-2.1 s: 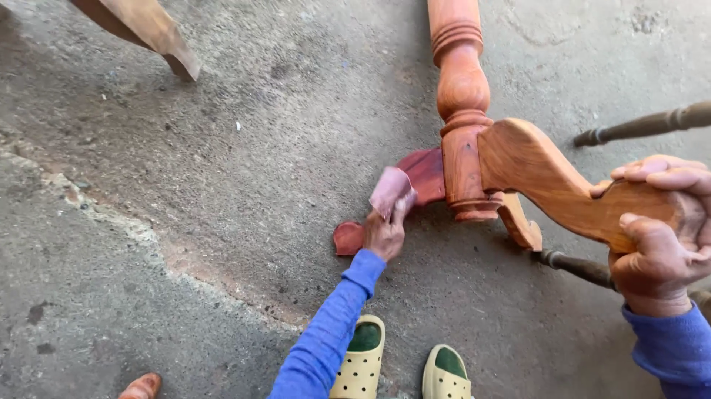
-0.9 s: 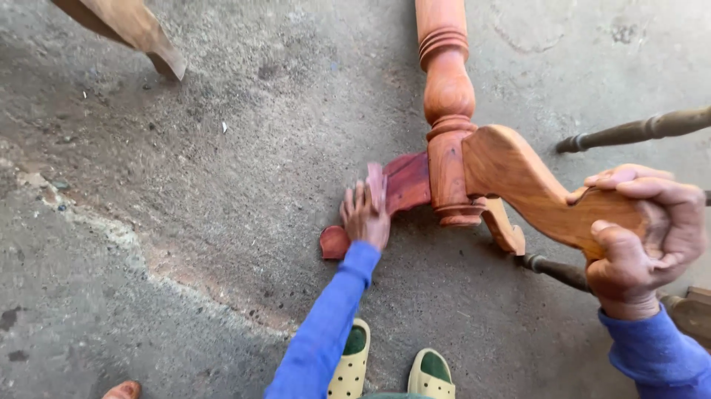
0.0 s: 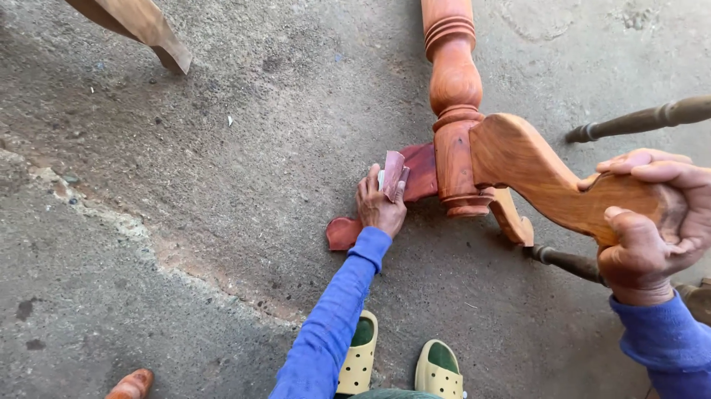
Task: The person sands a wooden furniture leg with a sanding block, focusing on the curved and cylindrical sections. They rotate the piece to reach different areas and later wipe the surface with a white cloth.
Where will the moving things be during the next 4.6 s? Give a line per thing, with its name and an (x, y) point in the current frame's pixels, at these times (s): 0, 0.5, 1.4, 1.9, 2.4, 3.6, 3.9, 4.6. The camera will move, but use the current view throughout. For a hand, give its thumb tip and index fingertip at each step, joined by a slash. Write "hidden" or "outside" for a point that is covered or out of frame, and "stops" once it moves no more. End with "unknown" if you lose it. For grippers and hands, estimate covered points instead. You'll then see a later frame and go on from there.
sandpaper sheet, pink with white backing: (392, 177) (393, 171) (403, 171) (402, 148) (402, 155) (401, 175) (401, 177) (400, 182)
left hand: (402, 187)/(380, 171) (404, 178)/(383, 170) (407, 183)/(406, 164) (416, 158)/(391, 149) (413, 168)/(401, 161) (413, 187)/(400, 174) (412, 188)/(400, 176) (407, 188)/(404, 169)
right hand: (625, 210)/(642, 179) (624, 208)/(640, 182) (625, 212)/(627, 179) (628, 210)/(648, 181) (627, 209)/(646, 180) (624, 210)/(643, 185) stops

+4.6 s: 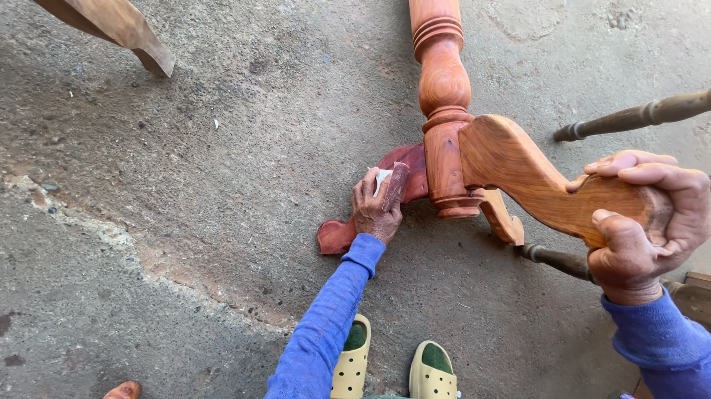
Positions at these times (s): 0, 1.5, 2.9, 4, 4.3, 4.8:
sandpaper sheet, pink with white backing: (390, 184) (383, 170) (327, 221) (333, 231) (336, 230) (340, 222)
left hand: (397, 190)/(394, 171) (412, 193)/(397, 167) (343, 231)/(331, 209) (365, 243)/(348, 206) (368, 235)/(355, 212) (372, 221)/(371, 206)
right hand: (613, 211)/(632, 187) (620, 216)/(640, 180) (618, 220)/(638, 183) (605, 224)/(616, 189) (629, 242)/(628, 225) (615, 229)/(624, 206)

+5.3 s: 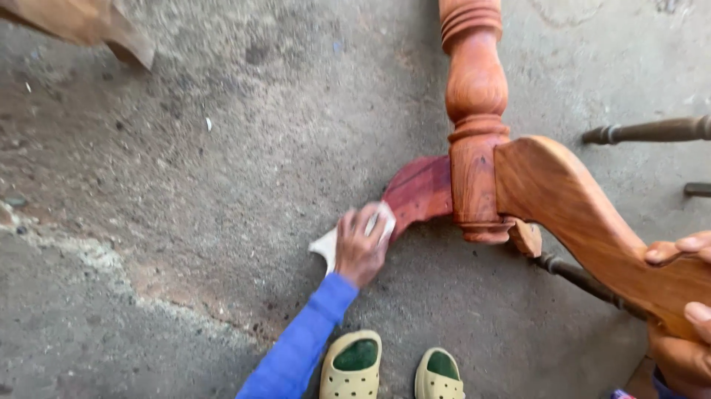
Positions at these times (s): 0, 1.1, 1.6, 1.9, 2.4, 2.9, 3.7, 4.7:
turned wooden pedestal with three curved legs: (485, 168) (492, 182) (499, 183) (498, 180) (507, 186) (505, 192) (517, 204) (523, 207)
sandpaper sheet, pink with white backing: (351, 235) (390, 191) (385, 193) (371, 226) (370, 233) (381, 216) (385, 217) (397, 227)
left hand: (386, 235)/(386, 217) (430, 186)/(425, 170) (425, 191)/(421, 172) (408, 220)/(403, 203) (403, 227)/(400, 207) (424, 213)/(420, 190) (433, 216)/(425, 193) (435, 235)/(443, 207)
right hand: (695, 293)/(692, 251) (697, 307)/outside (702, 309)/outside (695, 308)/outside (709, 307)/outside (710, 308)/outside outside outside

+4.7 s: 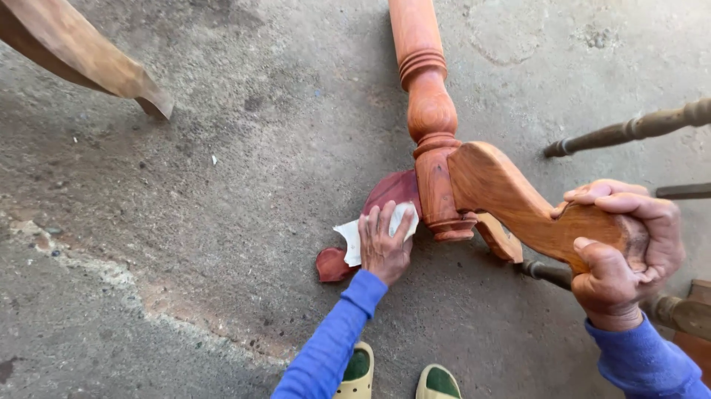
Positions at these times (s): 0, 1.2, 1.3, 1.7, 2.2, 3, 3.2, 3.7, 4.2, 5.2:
turned wooden pedestal with three curved legs: (443, 176) (442, 177) (442, 176) (440, 173) (441, 172) (444, 176) (448, 178) (450, 179) (458, 176) (486, 189)
sandpaper sheet, pink with white backing: (373, 229) (374, 209) (374, 209) (374, 209) (374, 209) (372, 206) (355, 239) (372, 207) (374, 214) (349, 259)
left hand: (409, 235)/(411, 208) (409, 217)/(407, 185) (410, 217)/(407, 185) (410, 219)/(408, 185) (412, 216)/(407, 184) (406, 208)/(405, 183) (388, 244)/(390, 218) (416, 194)/(409, 175) (416, 207)/(413, 185) (406, 235)/(407, 214)

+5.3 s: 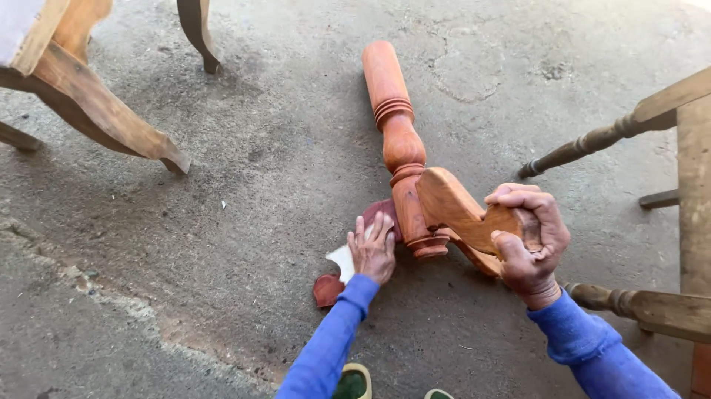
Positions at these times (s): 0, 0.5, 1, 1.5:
turned wooden pedestal with three curved legs: (416, 198) (413, 195) (404, 192) (390, 184)
sandpaper sheet, pink with white backing: (352, 252) (355, 231) (349, 223) (337, 220)
left hand: (392, 233)/(388, 214) (390, 214)/(387, 198) (386, 218)/(389, 201) (386, 205)/(390, 194)

